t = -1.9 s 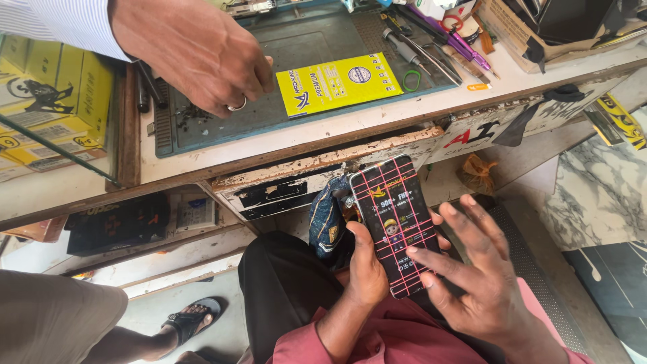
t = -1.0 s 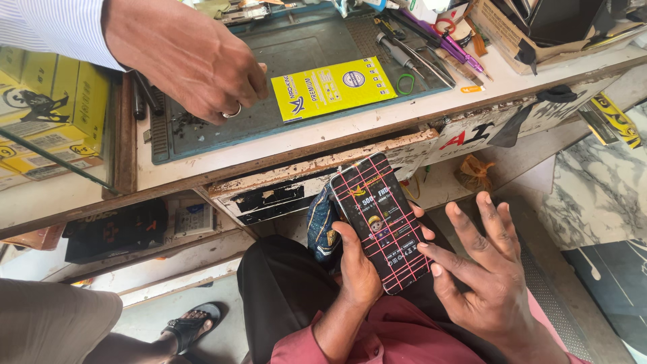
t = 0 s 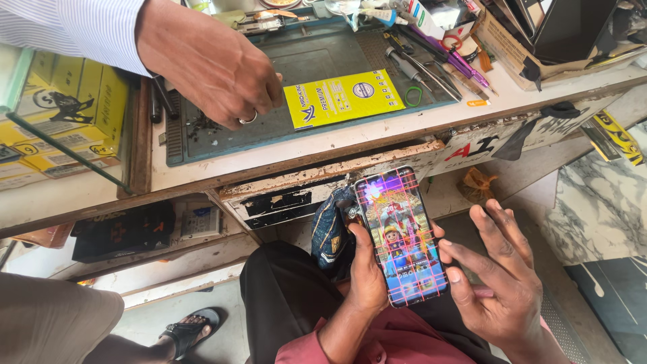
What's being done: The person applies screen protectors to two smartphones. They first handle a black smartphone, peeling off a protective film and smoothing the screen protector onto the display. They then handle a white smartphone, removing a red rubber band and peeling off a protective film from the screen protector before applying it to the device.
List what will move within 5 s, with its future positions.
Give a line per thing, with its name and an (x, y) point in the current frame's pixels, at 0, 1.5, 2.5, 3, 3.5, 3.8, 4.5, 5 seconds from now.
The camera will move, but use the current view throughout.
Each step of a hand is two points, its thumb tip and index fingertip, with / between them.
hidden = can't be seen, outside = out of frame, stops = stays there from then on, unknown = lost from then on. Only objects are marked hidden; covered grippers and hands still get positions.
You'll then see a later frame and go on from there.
smartphone with red grid screen protector: (400, 237) (414, 233) (418, 252) (420, 255) (424, 261) (434, 275) stops
left hand: (346, 226)/(428, 221) (391, 237)/(410, 207) (377, 229)/(426, 226) (381, 228)/(438, 239) (388, 234)/(443, 247) (403, 244)/(453, 262) (402, 240)/(454, 268) (411, 249)/(459, 267)
right hand: (453, 266)/(446, 243) (411, 289)/(445, 212) (439, 262)/(435, 208) (447, 253)/(448, 205) (465, 244)/(466, 200) (477, 237)/(468, 216) (468, 239)/(463, 220) (469, 239)/(467, 222)

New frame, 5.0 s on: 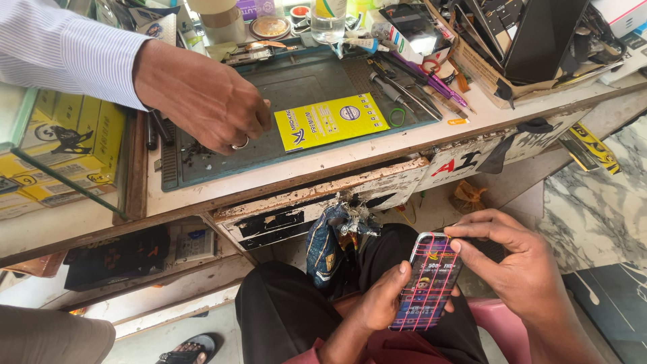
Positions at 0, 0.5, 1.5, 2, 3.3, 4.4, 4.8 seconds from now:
smartphone with red grid screen protector: (426, 282) (425, 285) (429, 295) (430, 293) (393, 281) (372, 336) (386, 325)
left hand: (402, 260)/(449, 277) (394, 255)/(445, 272) (398, 257)/(448, 294) (398, 256)/(447, 287) (364, 250)/(407, 267) outside outside
right hand: (455, 248)/(452, 231) (454, 266)/(449, 231) (481, 231)/(464, 245) (483, 228)/(465, 243) (207, 169)/(194, 164) (89, 152)/(93, 116) (114, 140)/(103, 116)

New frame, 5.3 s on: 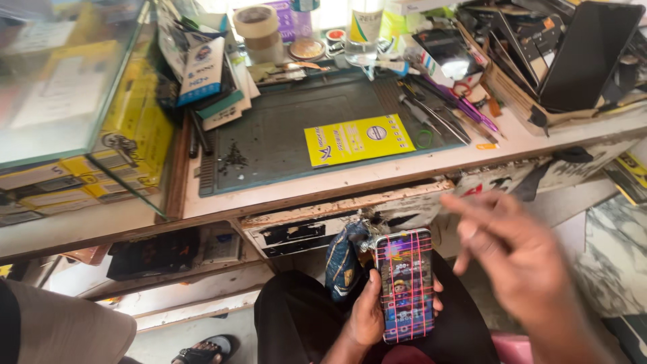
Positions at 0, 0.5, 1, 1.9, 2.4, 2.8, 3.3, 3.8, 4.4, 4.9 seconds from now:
smartphone with red grid screen protector: (406, 286) (413, 289) (415, 289) (416, 289) (417, 290) (416, 290) (417, 290) (421, 292) (416, 303) (422, 335)
small metal blade: hidden (426, 240) (425, 247) (429, 245) (429, 246) (427, 246) (428, 247) (432, 250) (439, 262) (432, 280)
left hand: (369, 269)/(424, 266) (384, 284)/(425, 270) (389, 288)/(427, 270) (392, 287)/(429, 270) (392, 287)/(427, 274) (390, 285)/(422, 271) (389, 285)/(425, 273) (392, 285)/(434, 271) (384, 283)/(431, 281) (395, 300)/(424, 307)
right hand: (463, 231)/(446, 200) (450, 260)/(441, 241) (443, 267)/(436, 249) (447, 262)/(440, 246) (445, 266)/(438, 253) (443, 264)/(435, 251) (439, 265)/(434, 252) (446, 268)/(440, 258) (461, 264)/(458, 235) (445, 284)/(437, 275)

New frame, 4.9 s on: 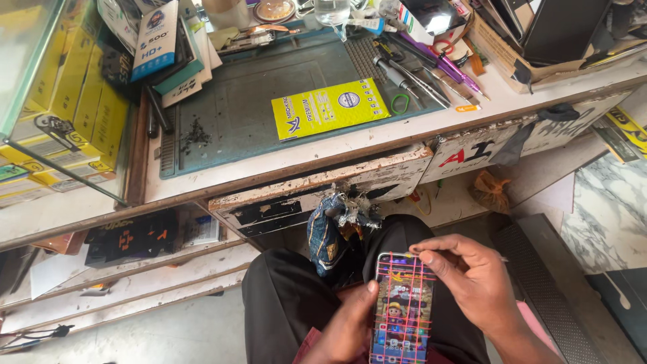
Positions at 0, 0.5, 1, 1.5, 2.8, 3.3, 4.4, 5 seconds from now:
smartphone with red grid screen protector: (402, 308) (398, 324) (397, 331) (401, 333) (396, 340) (396, 341) (392, 323) (409, 270)
small metal blade: (413, 254) (402, 263) (414, 261) (407, 269) (400, 271) (398, 281) hidden hidden
left hand: (375, 276)/(407, 280) (390, 269)/(394, 261) (388, 272)/(387, 267) (394, 279)/(390, 268) (392, 283)/(386, 275) (390, 284)/(386, 275) (365, 266)/(365, 267) (326, 265)/(333, 267)
right hand: (427, 257)/(419, 249) (413, 267)/(411, 259) (431, 278)/(423, 261) (423, 291)/(416, 275) (408, 293)/(403, 271) (403, 296)/(400, 272) (412, 334)/(396, 316) (427, 285)/(417, 263)

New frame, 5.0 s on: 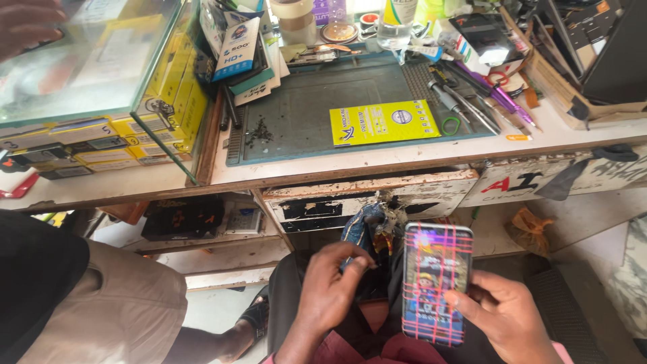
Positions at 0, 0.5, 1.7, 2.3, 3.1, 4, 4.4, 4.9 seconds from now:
smartphone with red grid screen protector: (437, 283) (423, 274) (426, 278) (396, 254) (379, 236) (394, 250) (397, 255) (401, 256)
small metal blade: hidden hidden hidden (486, 181) (430, 228) (428, 241) (436, 239) (441, 239)
left hand: (359, 259)/(365, 264) (369, 251)/(418, 240) (374, 252)/(438, 243) (343, 233)/(411, 223) (330, 228)/(386, 206) (348, 231)/(414, 225) (358, 233)/(422, 236) (360, 234)/(422, 236)
right hand: (454, 300)/(446, 278) (436, 278)/(440, 262) (472, 241)/(464, 220) (499, 208)/(487, 194) (399, 294)/(414, 227) (445, 260)/(432, 246) (443, 260)/(432, 249) (447, 259)/(438, 249)

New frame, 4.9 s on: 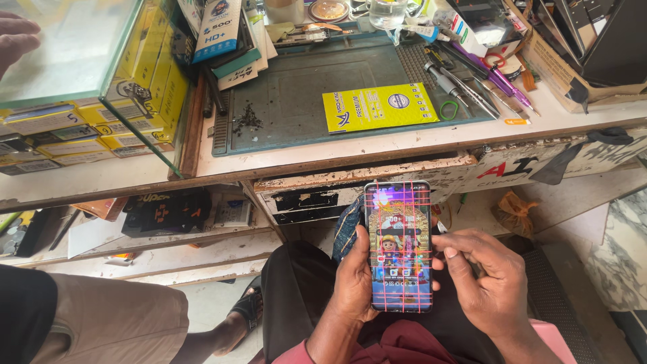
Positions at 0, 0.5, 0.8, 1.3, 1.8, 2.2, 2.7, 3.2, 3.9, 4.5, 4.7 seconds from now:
smartphone with red grid screen protector: (399, 247) (403, 251) (398, 250) (397, 252) (407, 255) (405, 259) (395, 262) (400, 265) (404, 263) (368, 231) (354, 226)
small metal blade: (441, 229) (445, 231) (440, 230) (434, 235) hidden hidden hidden hidden hidden (424, 128) hidden
left hand: (357, 225)/(420, 225) (361, 229)/(420, 228) (356, 228)/(420, 227) (352, 228)/(417, 233) (361, 228)/(426, 235) (362, 230)/(424, 238) (355, 229)/(429, 241) (360, 232)/(426, 248) (361, 232)/(424, 242) (316, 217)/(382, 200) (302, 209)/(366, 194)
right hand: (448, 249)/(438, 239) (447, 247)/(441, 241) (444, 248)/(435, 240) (442, 252)/(429, 250) (446, 254)/(435, 252) (445, 257)/(440, 252) (437, 266)/(431, 263) (441, 267)/(440, 267) (444, 267)/(437, 264) (432, 137)/(436, 120) (399, 72)/(386, 52)

